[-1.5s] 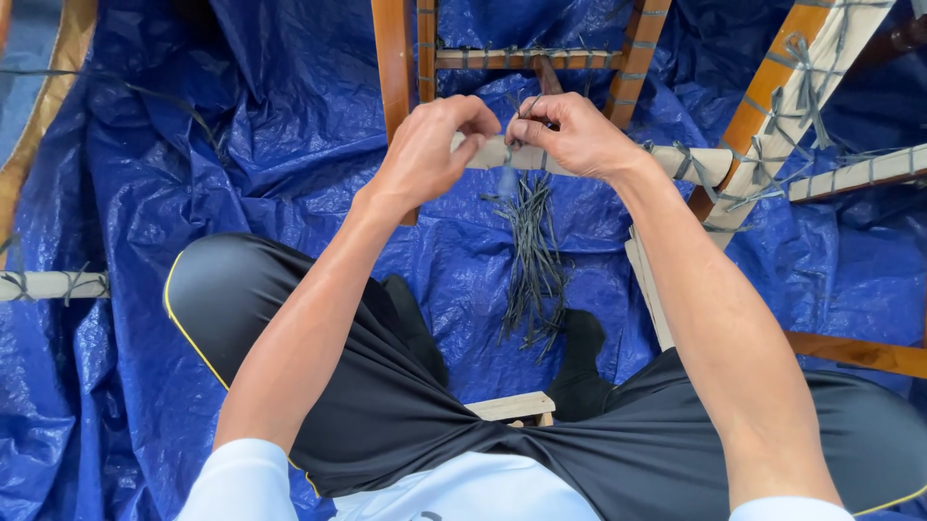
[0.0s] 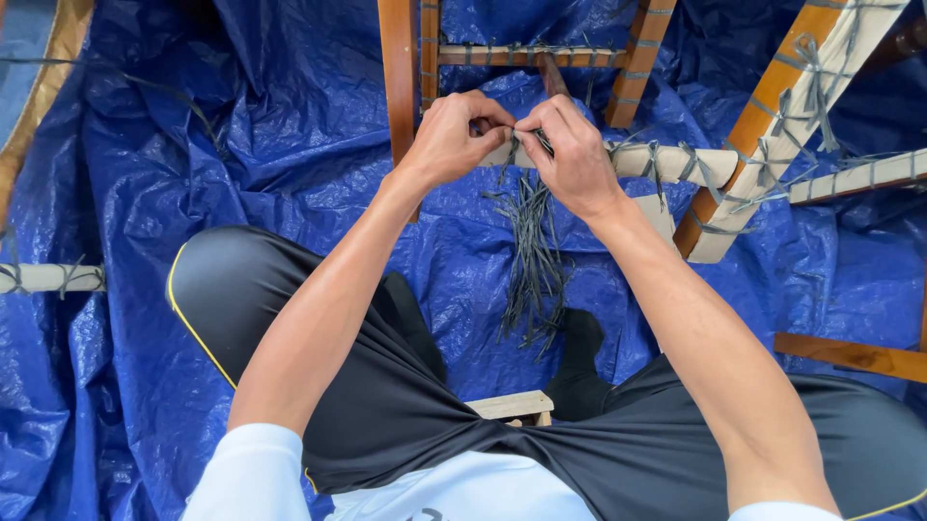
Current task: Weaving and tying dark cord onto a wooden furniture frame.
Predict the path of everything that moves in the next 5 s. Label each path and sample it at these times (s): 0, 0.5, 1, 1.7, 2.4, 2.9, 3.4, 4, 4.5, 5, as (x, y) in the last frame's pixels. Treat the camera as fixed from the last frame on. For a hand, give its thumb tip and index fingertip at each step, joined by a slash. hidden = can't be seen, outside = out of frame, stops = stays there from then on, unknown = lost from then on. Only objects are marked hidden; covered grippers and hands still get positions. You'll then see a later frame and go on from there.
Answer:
dark gray cord strand: hidden hidden hidden hidden (548, 261) (578, 244) (500, 191) (474, 186) (475, 167) (462, 158)
left hand: (505, 132)/(509, 122) (509, 136)/(497, 133) (500, 144)/(491, 138) (497, 132)/(490, 123) (494, 131)/(486, 123) (494, 128)/(488, 123) (468, 156)/(475, 123) (467, 155)/(469, 120) (491, 116)/(478, 127) (478, 131)/(478, 120)
right hand: (522, 135)/(529, 126) (523, 127)/(531, 121) (531, 99)/(543, 100) (516, 226)/(525, 214) (550, 263)/(550, 255) (576, 237)/(579, 234) (504, 186)/(501, 177) (477, 159)/(477, 146) (478, 160)/(481, 154) (468, 180)/(457, 177)

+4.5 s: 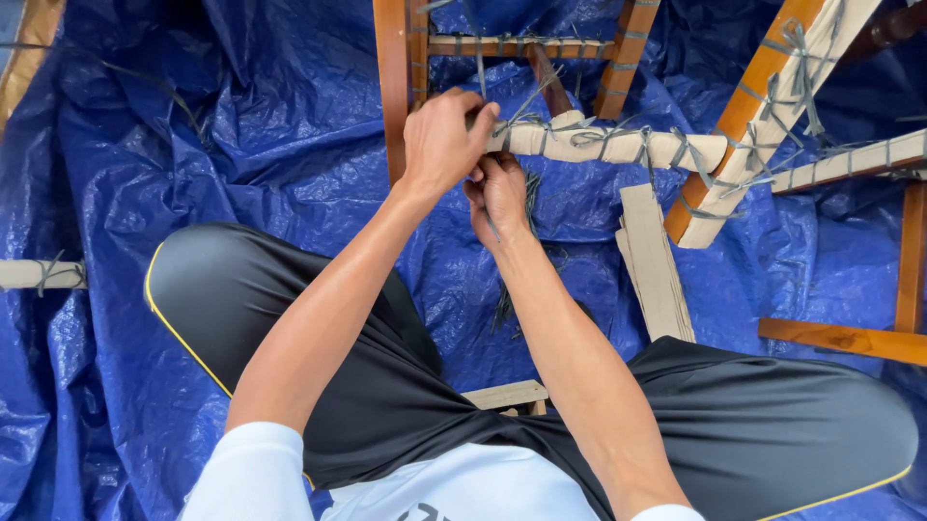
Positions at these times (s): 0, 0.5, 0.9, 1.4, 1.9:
dark gray cord strand: (477, 156) (463, 146) (459, 166) (466, 167) (478, 118)
left hand: (494, 104)/(479, 115) (481, 118)/(480, 108) (478, 127)/(472, 119) (475, 140)/(468, 132) (471, 143)/(473, 130)
right hand: (479, 149)/(481, 144) (468, 170)/(457, 167) (464, 189)/(456, 194) (460, 218)/(454, 222) (506, 54)/(495, 68)

